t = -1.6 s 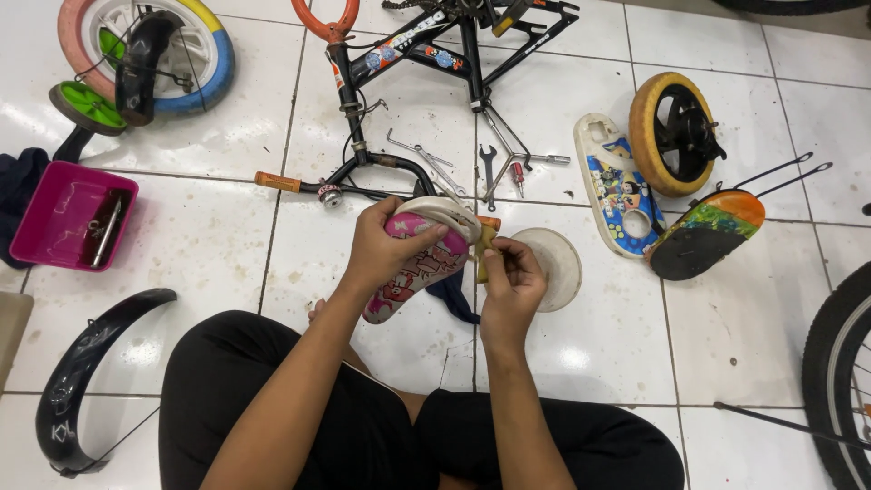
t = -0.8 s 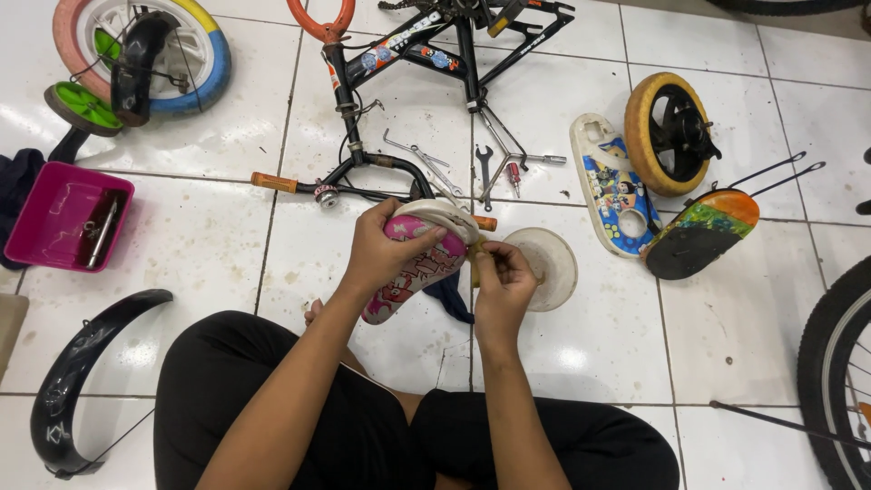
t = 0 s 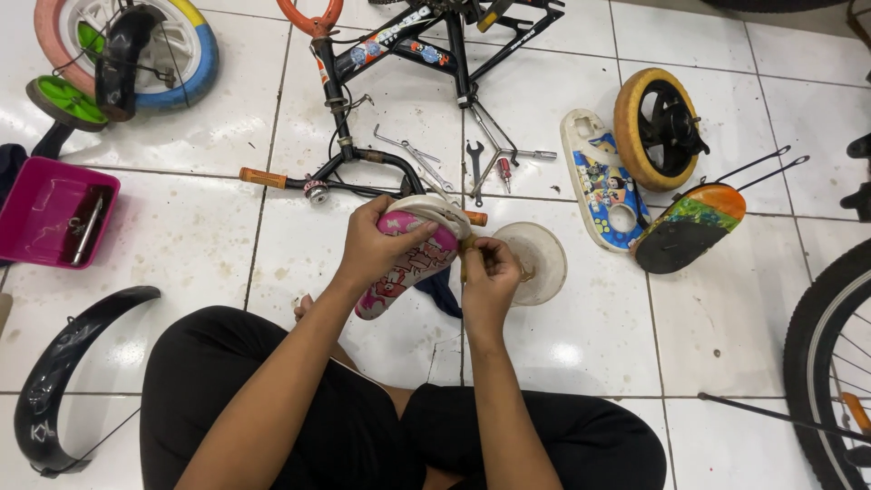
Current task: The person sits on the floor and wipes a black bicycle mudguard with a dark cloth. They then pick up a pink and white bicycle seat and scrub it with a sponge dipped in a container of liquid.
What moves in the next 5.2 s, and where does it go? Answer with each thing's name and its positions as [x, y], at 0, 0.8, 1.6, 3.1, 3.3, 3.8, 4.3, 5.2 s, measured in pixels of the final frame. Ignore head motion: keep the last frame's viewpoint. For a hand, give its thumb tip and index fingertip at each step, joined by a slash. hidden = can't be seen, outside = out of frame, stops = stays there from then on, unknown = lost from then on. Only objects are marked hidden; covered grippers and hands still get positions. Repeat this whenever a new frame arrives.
yellow sponge: [465, 256] [470, 248] [472, 259] [484, 249] [470, 256] [475, 255] [470, 259] [478, 252]
right hand: [466, 252]/[466, 247] [468, 251]/[471, 250] [475, 250]/[477, 246] [478, 252]/[479, 249] [471, 252]/[472, 249] [480, 250]/[484, 247] [474, 254]/[476, 250] [472, 251]/[471, 245]

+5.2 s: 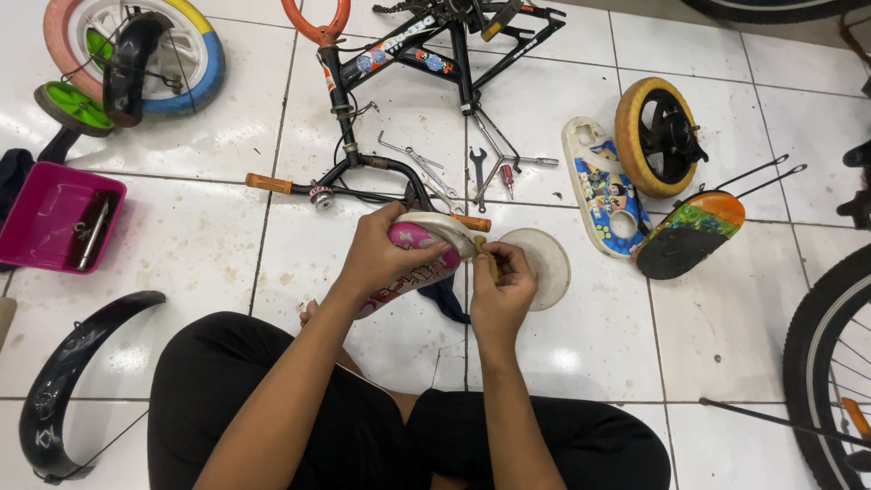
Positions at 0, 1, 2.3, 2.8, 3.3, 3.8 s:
left hand: [449, 254]/[415, 232] [457, 273]/[418, 238] stops

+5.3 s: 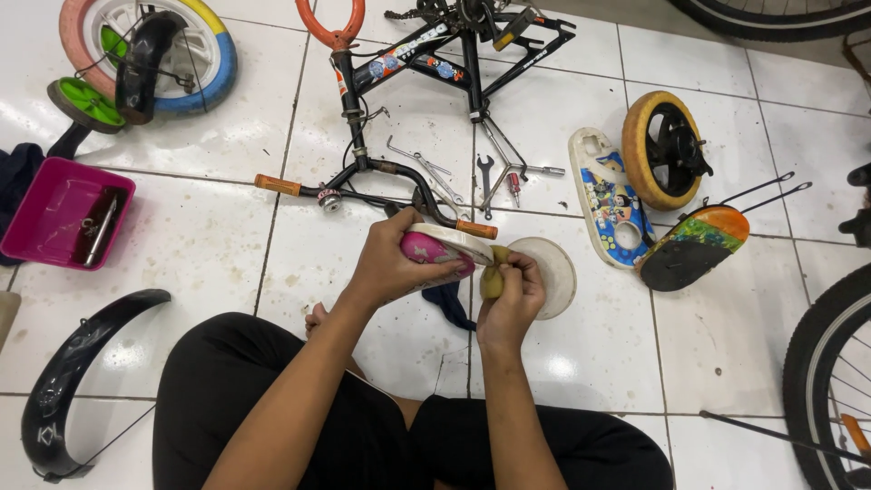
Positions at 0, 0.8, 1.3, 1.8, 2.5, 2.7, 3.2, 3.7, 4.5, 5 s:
yellow sponge: [493, 274] [492, 270] [487, 266] [486, 266] [473, 256] [480, 253] [479, 254] [473, 256] [481, 244] [485, 252]
right hand: [503, 262]/[507, 260] [498, 262]/[502, 257] [481, 258]/[481, 256] [473, 265]/[482, 247] [472, 259]/[468, 244] [480, 263]/[477, 249] [476, 259]/[473, 243] [470, 259]/[465, 248] [479, 258]/[477, 240] [476, 258]/[474, 242]

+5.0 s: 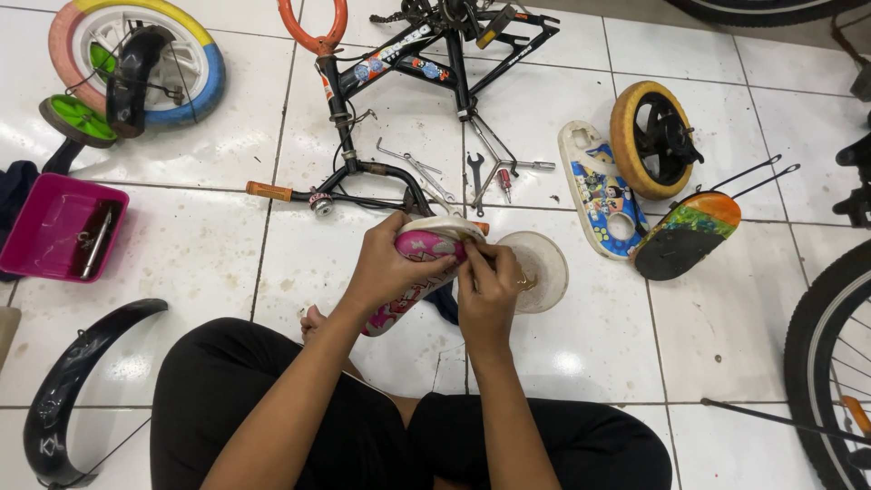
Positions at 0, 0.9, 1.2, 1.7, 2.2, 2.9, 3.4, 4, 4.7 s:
right hand: [468, 255]/[465, 240] [476, 263]/[471, 251] [488, 256]/[484, 240] [479, 259]/[475, 245] [459, 253]/[472, 239] [479, 260]/[477, 250] [478, 257]/[475, 249] [471, 257]/[472, 251] [465, 259]/[465, 257]

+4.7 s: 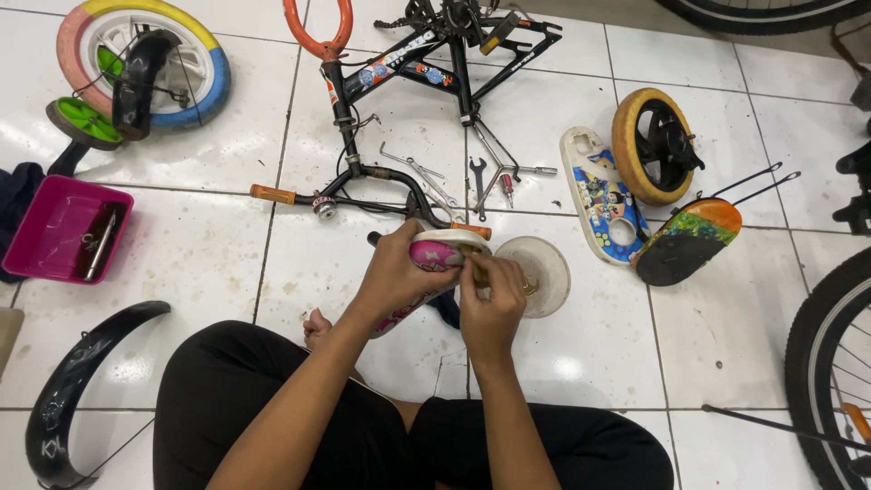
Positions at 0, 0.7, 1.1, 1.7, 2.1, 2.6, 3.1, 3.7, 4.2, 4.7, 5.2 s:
pink and white bicycle seat: [433, 265] [416, 256] [435, 260] [433, 258] [429, 256] [429, 262] [433, 266] [429, 259] [432, 264] [428, 270] [431, 273]
yellow sponge: [475, 264] [492, 262] [499, 255] [489, 252] [479, 253] [476, 247] [480, 251] [490, 258] [500, 260] [502, 258] [492, 256]
left hand: [462, 275]/[428, 247] [447, 249]/[410, 230] [460, 279]/[426, 244] [454, 274]/[425, 241] [454, 266]/[425, 237] [447, 271]/[430, 245] [451, 281]/[437, 248] [452, 275]/[423, 245] [455, 282]/[422, 260] stops
right hand: [468, 261]/[468, 259] [489, 264]/[490, 260] [498, 253]/[492, 236] [490, 254]/[488, 236] [474, 253]/[476, 232] [475, 259]/[472, 239] [473, 261]/[463, 243] [488, 254]/[479, 242] [502, 255]/[491, 246] stops

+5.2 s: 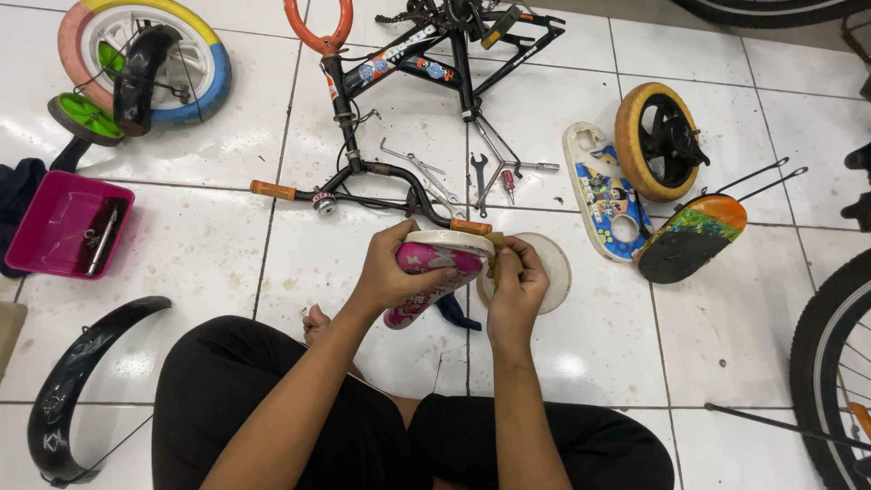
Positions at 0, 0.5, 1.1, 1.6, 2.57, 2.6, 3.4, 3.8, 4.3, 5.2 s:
pink and white bicycle seat: [434, 269] [433, 270] [430, 265] [427, 255] [404, 249] [405, 249] [405, 245] [393, 242] [386, 237] [400, 242]
yellow sponge: [495, 253] [497, 264] [491, 264] [470, 275] [482, 267] [475, 267] [445, 266] [436, 260] [434, 269] [442, 267]
left hand: [457, 276]/[425, 257] [454, 275]/[423, 259] [436, 243]/[429, 223] [467, 252]/[414, 206] [399, 246]/[406, 189] [403, 250]/[408, 190] [413, 252]/[407, 187] [389, 236]/[385, 186] [384, 231]/[377, 185] [410, 250]/[398, 185]
right hand: [505, 251]/[495, 242] [490, 257]/[480, 248] [449, 269]/[474, 239] [420, 274]/[457, 250] [463, 256]/[467, 240] [457, 257]/[462, 240] [440, 273]/[433, 262] [430, 271]/[425, 258] [432, 271]/[424, 257] [441, 269]/[433, 258]

